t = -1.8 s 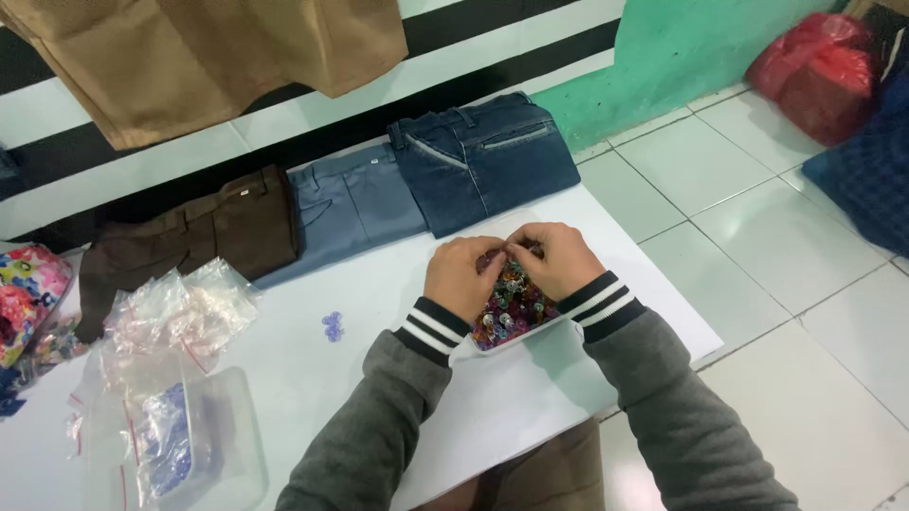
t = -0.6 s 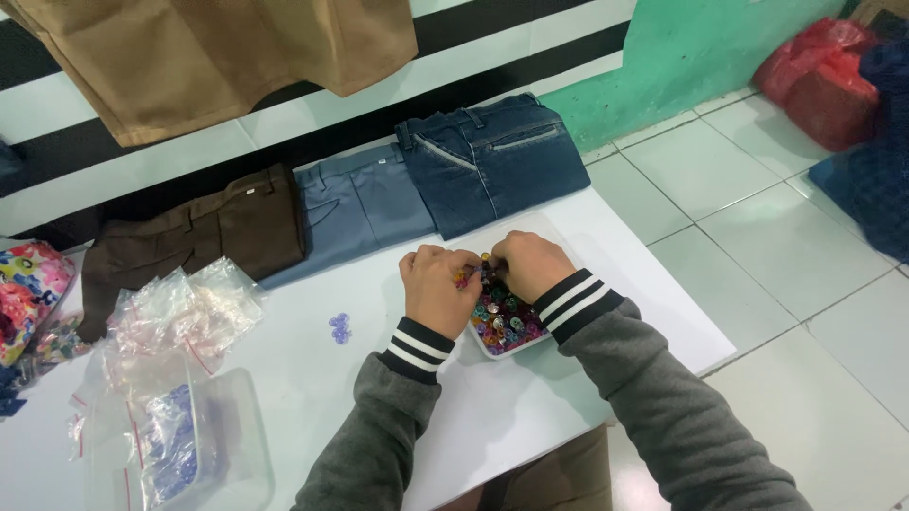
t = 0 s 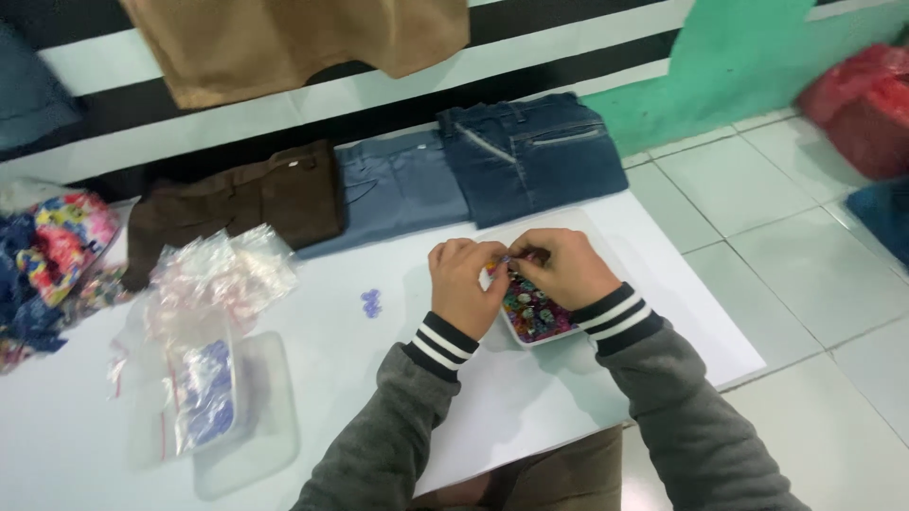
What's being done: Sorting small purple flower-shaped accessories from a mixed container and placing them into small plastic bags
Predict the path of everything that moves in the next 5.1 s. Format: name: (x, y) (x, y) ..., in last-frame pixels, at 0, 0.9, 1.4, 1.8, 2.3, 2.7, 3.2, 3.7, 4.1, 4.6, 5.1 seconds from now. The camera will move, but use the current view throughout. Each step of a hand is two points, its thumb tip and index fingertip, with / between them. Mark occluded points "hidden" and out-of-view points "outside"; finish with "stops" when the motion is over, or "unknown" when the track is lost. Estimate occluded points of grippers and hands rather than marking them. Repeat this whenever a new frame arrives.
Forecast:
left hand: (503, 268)/(506, 254) (365, 340)/(361, 333) (370, 336)/(371, 337) (361, 333)/(359, 318) (359, 325)/(365, 319) (355, 328)/(364, 317) (354, 330)/(364, 318) (349, 332)/(359, 313) (349, 332)/(357, 313) (361, 346)/(362, 323) (367, 342)/(364, 330)
right hand: (521, 263)/(509, 255) (381, 329)/(376, 326) (381, 330)/(379, 328) (381, 306)/(372, 303) (373, 313)/(363, 309) (373, 311)/(364, 309) (375, 314)/(368, 314) (377, 305)/(364, 303) (382, 303)/(375, 303) (373, 342)/(373, 318) (377, 338)/(375, 320)

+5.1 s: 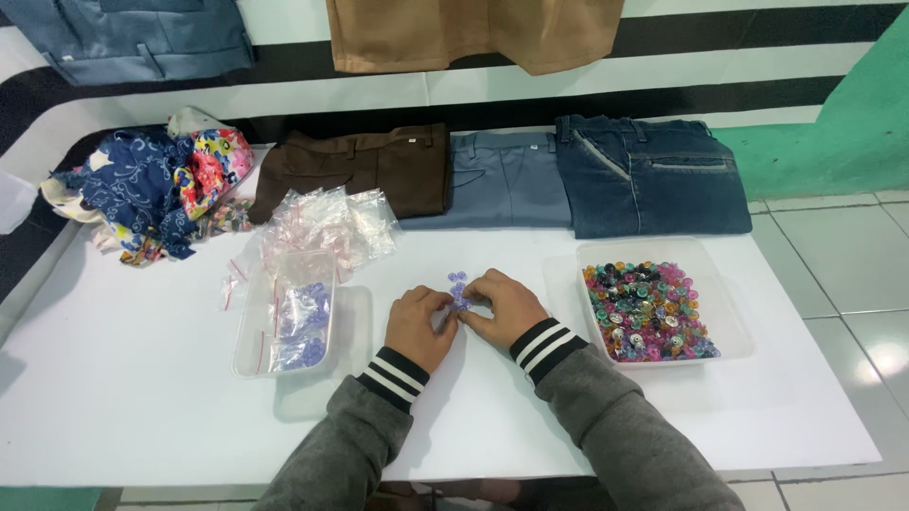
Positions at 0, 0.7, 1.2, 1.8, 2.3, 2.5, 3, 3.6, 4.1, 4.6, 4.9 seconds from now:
small clear zip bag with red seal: hidden hidden hidden hidden hidden (368, 213) (377, 218) (406, 224) (375, 212) (444, 233) (430, 229)
left hand: (451, 316)/(451, 304) (452, 315)/(451, 306) (452, 316)/(449, 308) (453, 322)/(452, 313) (415, 290)/(411, 275) (411, 265)/(390, 252) (386, 253)/(388, 242) (396, 233)/(394, 233) (364, 222)/(353, 202) (420, 235)/(438, 228) (423, 251)/(388, 201)
right hand: (464, 314)/(465, 298) (462, 310)/(457, 299) (461, 311)/(457, 298) (461, 314)/(459, 306) (459, 303)/(457, 294) (465, 294)/(464, 290) (471, 291)/(466, 288) (470, 288)/(468, 287) (469, 291)/(468, 290) (465, 256)/(470, 243) (462, 242)/(462, 246)

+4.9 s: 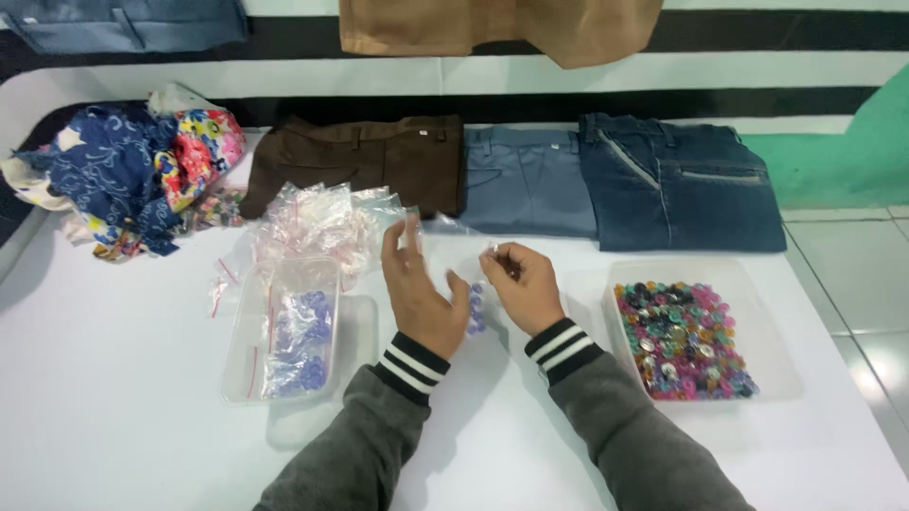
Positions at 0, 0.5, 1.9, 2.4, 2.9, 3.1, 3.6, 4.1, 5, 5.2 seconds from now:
small clear zip bag with red seal: (452, 244) (464, 279) (464, 290) (472, 295) (478, 301) (475, 307) (470, 296) (463, 299) (445, 287) (441, 287)
left hand: (444, 270)/(410, 215) (490, 307)/(481, 251) (483, 314)/(479, 259) (490, 316)/(487, 262) (484, 325)/(489, 260) (484, 330)/(495, 271) (486, 312)/(483, 259) (476, 312)/(481, 268) (456, 299)/(442, 265) (451, 298)/(439, 266)
right hand: (485, 258)/(484, 263) (487, 273)/(483, 278) (485, 286)/(481, 282) (479, 288)/(478, 284) (490, 290)/(486, 290) (492, 302)/(483, 292) (489, 291)/(490, 281) (483, 279)/(481, 280) (480, 296)/(473, 291) (475, 295)/(469, 289)

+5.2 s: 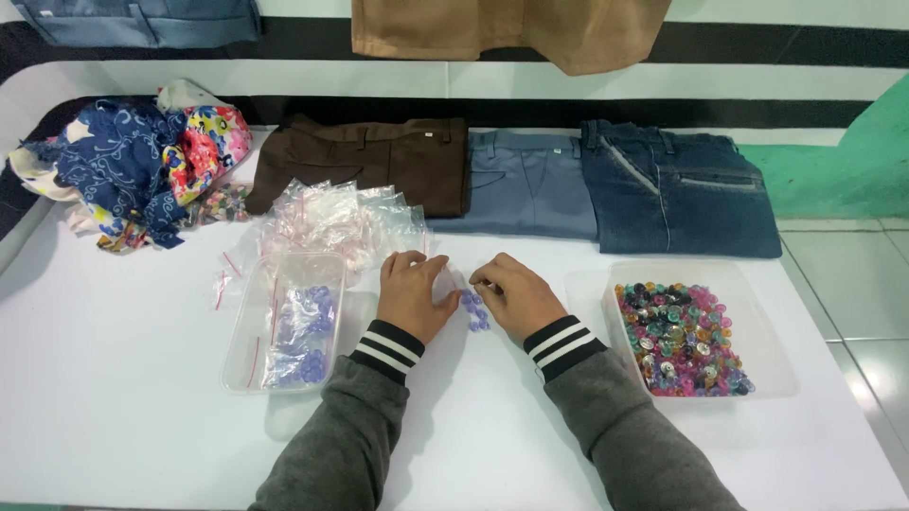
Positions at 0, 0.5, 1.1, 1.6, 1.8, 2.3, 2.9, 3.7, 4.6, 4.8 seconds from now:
left hand: (454, 290)/(443, 259) (450, 284)/(440, 254) (452, 285)/(442, 254) (457, 279)/(445, 249) (470, 282)/(456, 251) (454, 265)/(435, 234) (459, 273)/(442, 239) (462, 269)/(444, 236) (463, 280)/(452, 242) (458, 273)/(444, 239)
right hand: (479, 288)/(473, 282) (461, 298)/(464, 287) (463, 293)/(467, 288) (485, 256)/(483, 253) (471, 252)/(466, 251) (480, 290)/(462, 282) (478, 304)/(470, 294) (493, 253)/(484, 245) (475, 261)/(468, 252) (484, 254)/(474, 244)

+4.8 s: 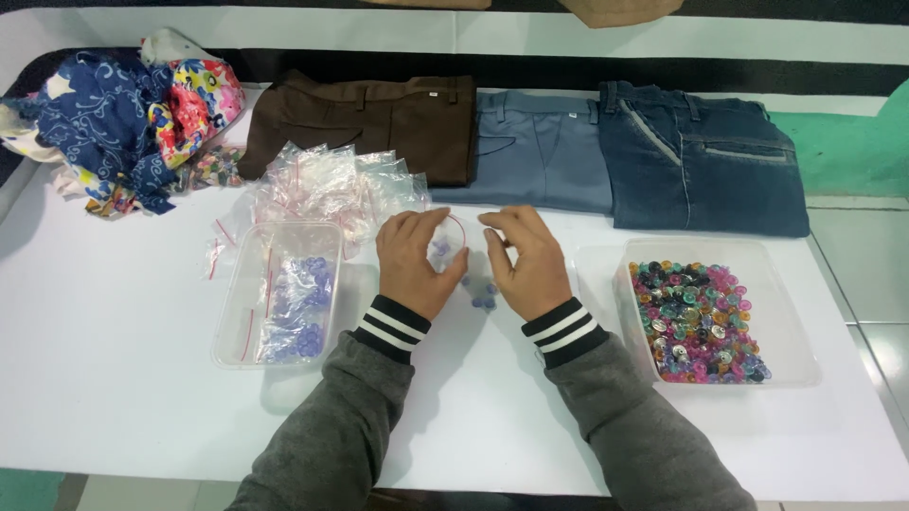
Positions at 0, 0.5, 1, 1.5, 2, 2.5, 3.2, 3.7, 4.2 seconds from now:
small clear zip bag with red seal: (446, 243) (448, 246) (452, 250) (467, 256) (455, 249) (473, 259) (483, 268) stops
bunch of small purple flower-shaped accessories: (484, 298) (484, 298) (484, 297) (468, 262) (452, 253) (469, 264) (480, 270) (483, 269) (486, 264)
left hand: (462, 250)/(447, 213) (465, 253)/(449, 214) (467, 258)/(456, 221) (487, 265)/(477, 226) (473, 256)/(458, 217) (492, 270)/(482, 228) (461, 281)/(466, 257) (465, 286)/(470, 258) (482, 296)/(478, 277)
right hand: (491, 231)/(480, 219) (488, 263)/(478, 254) (494, 288)/(487, 282) (486, 239)/(482, 224) (488, 305)/(474, 296) (492, 246)/(492, 232) (508, 277)/(506, 264) (506, 282)/(509, 268) (500, 280)/(503, 273)

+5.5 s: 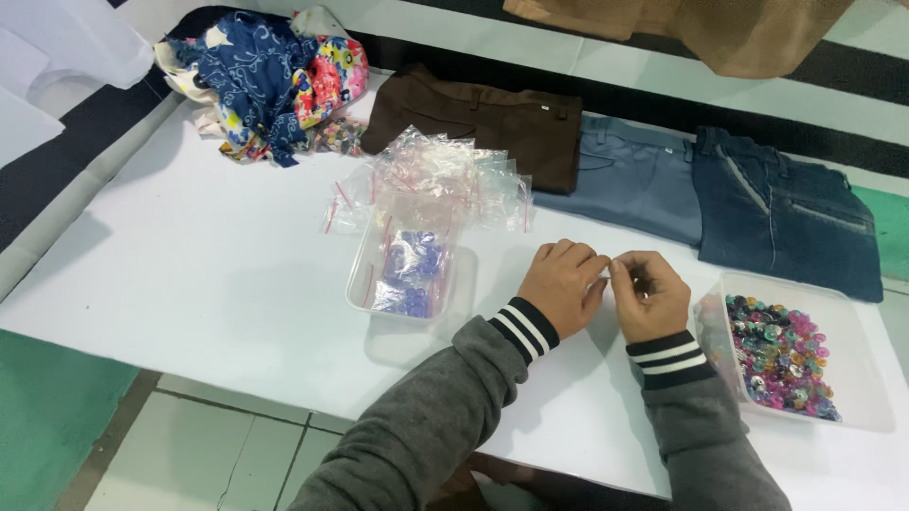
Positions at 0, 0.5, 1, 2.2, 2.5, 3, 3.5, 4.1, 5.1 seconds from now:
small clear zip bag with red seal: (608, 270) (607, 278) (519, 249) (421, 245) (414, 251) stops
bunch of small purple flower-shaped accessories: hidden hidden (519, 276) (420, 254) (413, 260) (417, 252) stops
left hand: (600, 283)/(604, 266) (597, 275)/(603, 273) (537, 279)/(513, 200) (401, 236)/(400, 232) (399, 231)/(399, 228) (531, 298)/(524, 281) (607, 326)/(614, 316) (749, 348)/(791, 334) (743, 340)/(776, 332)
right hand: (617, 261)/(615, 264) (597, 282)/(596, 283) (540, 258)/(547, 236) (437, 247)/(440, 244) (435, 254)/(437, 251) (555, 262)/(556, 245) (633, 344)/(622, 323) (788, 375)/(789, 418) (826, 361)/(805, 335)

